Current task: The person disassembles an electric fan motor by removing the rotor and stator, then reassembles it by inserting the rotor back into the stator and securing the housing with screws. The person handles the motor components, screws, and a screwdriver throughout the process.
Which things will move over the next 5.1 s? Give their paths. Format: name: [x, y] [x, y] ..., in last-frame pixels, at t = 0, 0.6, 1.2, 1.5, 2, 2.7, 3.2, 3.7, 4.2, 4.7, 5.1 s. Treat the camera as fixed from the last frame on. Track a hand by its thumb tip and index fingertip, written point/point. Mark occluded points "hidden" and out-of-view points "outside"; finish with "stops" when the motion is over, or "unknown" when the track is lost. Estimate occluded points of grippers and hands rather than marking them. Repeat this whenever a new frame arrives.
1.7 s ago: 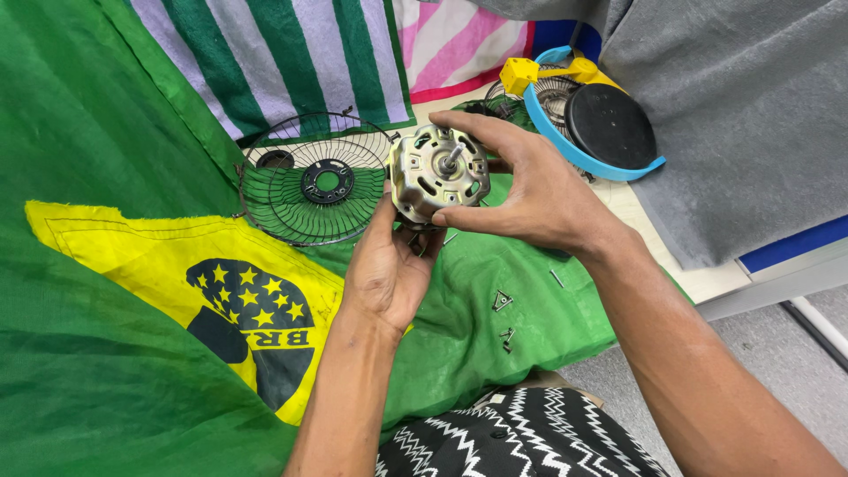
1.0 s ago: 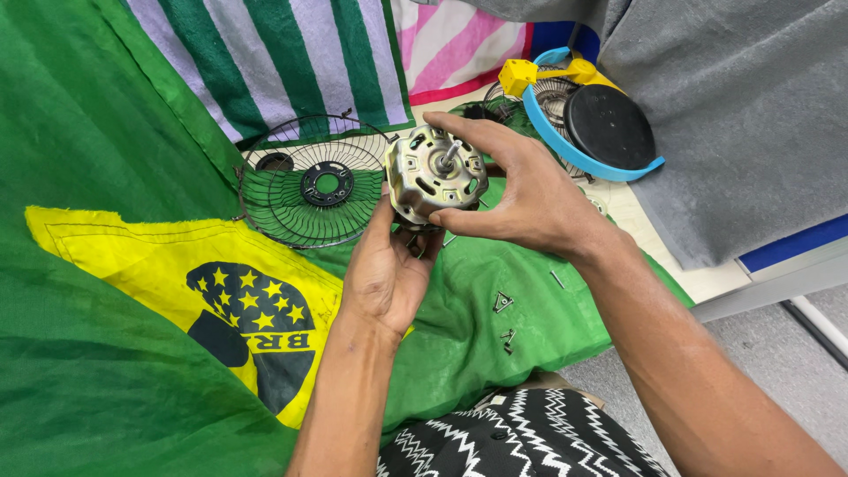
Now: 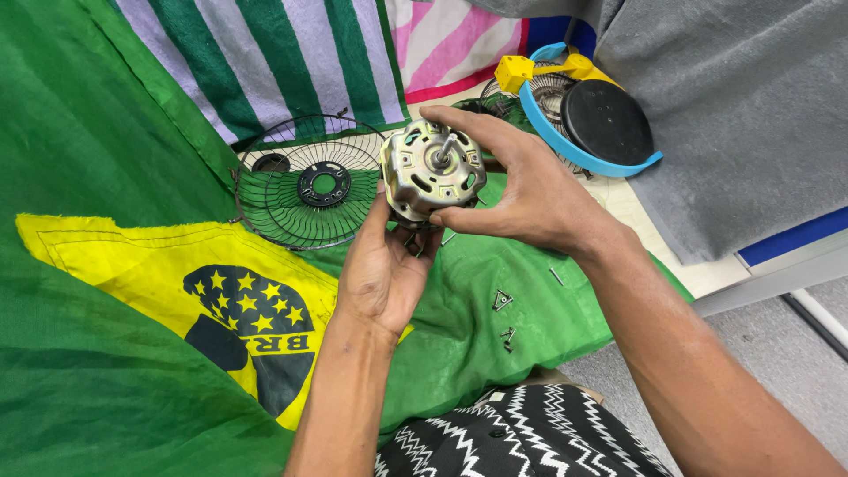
metal fan motor: [429, 174] [430, 175] [415, 193] [418, 194] [430, 221] [408, 229] [385, 253] [336, 275] [352, 271] [387, 253] [409, 253]
long silver screw: [448, 237] [448, 237] [448, 237] [448, 237] [448, 237] [448, 237] [448, 237] [448, 237] [388, 264] hidden hidden
left hand: [381, 189]/[404, 180] [365, 187]/[397, 171] [391, 209]/[404, 185] [389, 207]/[404, 188] [406, 226]/[419, 211] [384, 227]/[401, 220] [358, 248]/[381, 245] [317, 281]/[327, 269] [346, 275]/[338, 265] [383, 254]/[371, 248] [412, 250]/[389, 242]
right hand: [444, 225]/[426, 109] [447, 231]/[429, 113] [434, 252]/[417, 127] [465, 164]/[442, 172] [468, 194]/[454, 206] [446, 186]/[439, 217] [434, 210]/[419, 238] [447, 247]/[441, 238] [415, 282]/[410, 275] [424, 274]/[416, 266] [419, 278]/[407, 263]

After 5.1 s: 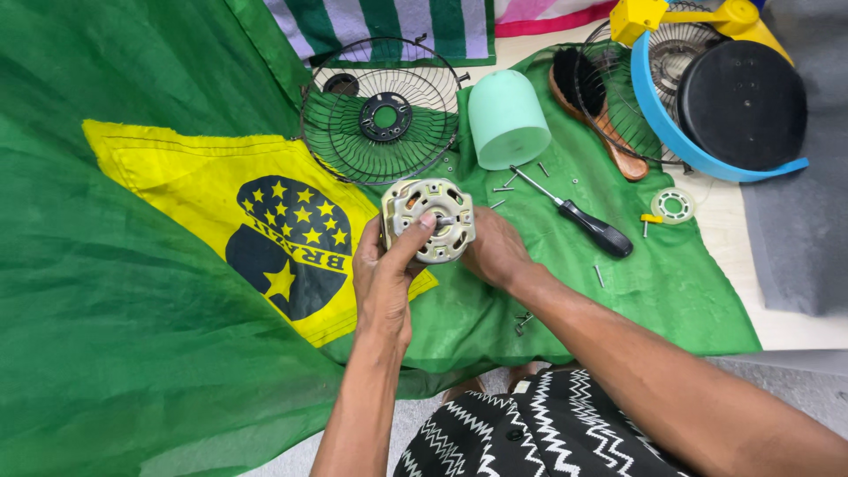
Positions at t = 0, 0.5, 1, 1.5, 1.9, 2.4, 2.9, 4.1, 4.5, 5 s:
metal fan motor: [428, 221] [458, 232] [489, 231] [531, 223] [543, 221] [538, 224] [534, 229] [539, 237] [538, 249] [539, 247]
long silver screw: hidden hidden [492, 175] [521, 181] [536, 185] hidden hidden hidden hidden hidden
left hand: [425, 221]/[415, 203] [472, 233]/[441, 207] [508, 231]/[467, 205] [553, 225]/[511, 197] [564, 225]/[521, 197] [563, 231]/[520, 194] [558, 235]/[522, 197] [552, 242]/[527, 207] [550, 252]/[524, 218] [564, 260]/[530, 220]
right hand: [453, 240]/[446, 221] [478, 233]/[485, 222] [515, 175]/[511, 166] [538, 180]/[535, 166] [563, 190]/[550, 170] [550, 195]/[561, 173] [565, 196]/[550, 187] [639, 154]/[623, 145] [650, 206]/[645, 200] [588, 192]/[589, 180]

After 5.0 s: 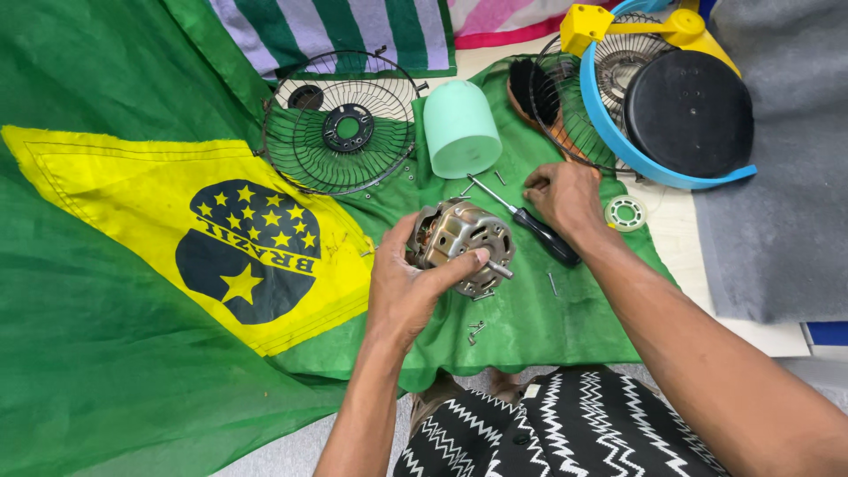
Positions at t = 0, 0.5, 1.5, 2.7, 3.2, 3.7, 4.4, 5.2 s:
metal fan motor: [460, 246] [464, 241] [479, 244] [481, 243] [473, 234] [474, 231] [457, 234] [450, 245]
small metal nut: [526, 189] [531, 186] [478, 194] [482, 194] [480, 181] hidden hidden hidden
left hand: [480, 258]/[454, 221] [487, 269]/[446, 206] [497, 285]/[453, 189] [500, 282]/[461, 180] [493, 268]/[455, 175] [491, 265]/[461, 178] [478, 256]/[435, 180] [469, 259]/[425, 215]
right hand: [528, 195]/[529, 183] [532, 188]/[532, 184] [487, 189]/[477, 182] [495, 189]/[479, 182] [492, 177]/[471, 167] [500, 210]/[474, 172] [489, 206]/[464, 164] [472, 254]/[466, 215]

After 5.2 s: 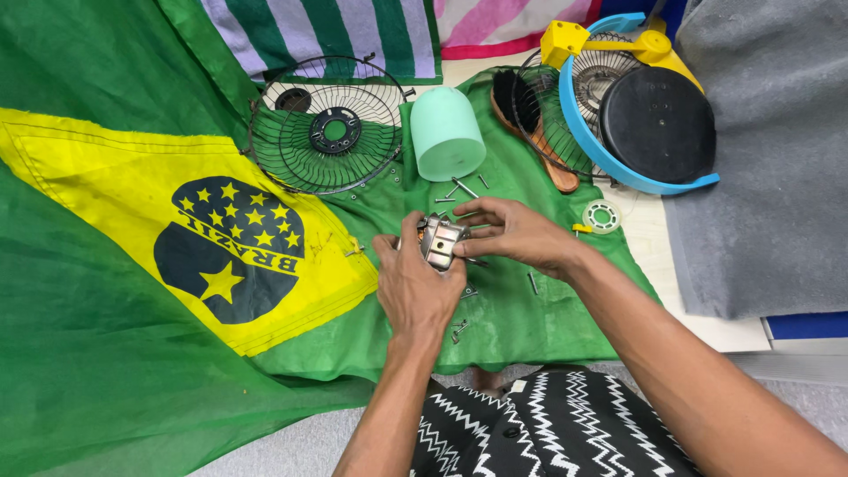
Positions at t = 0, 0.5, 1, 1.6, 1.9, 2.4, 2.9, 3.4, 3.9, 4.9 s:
left hand: [457, 257]/[415, 213] [467, 263]/[425, 216] [472, 265]/[425, 221] stops
right hand: [460, 252]/[454, 216] [468, 253]/[455, 224] [464, 234]/[459, 226] [458, 222]/[458, 229] stops

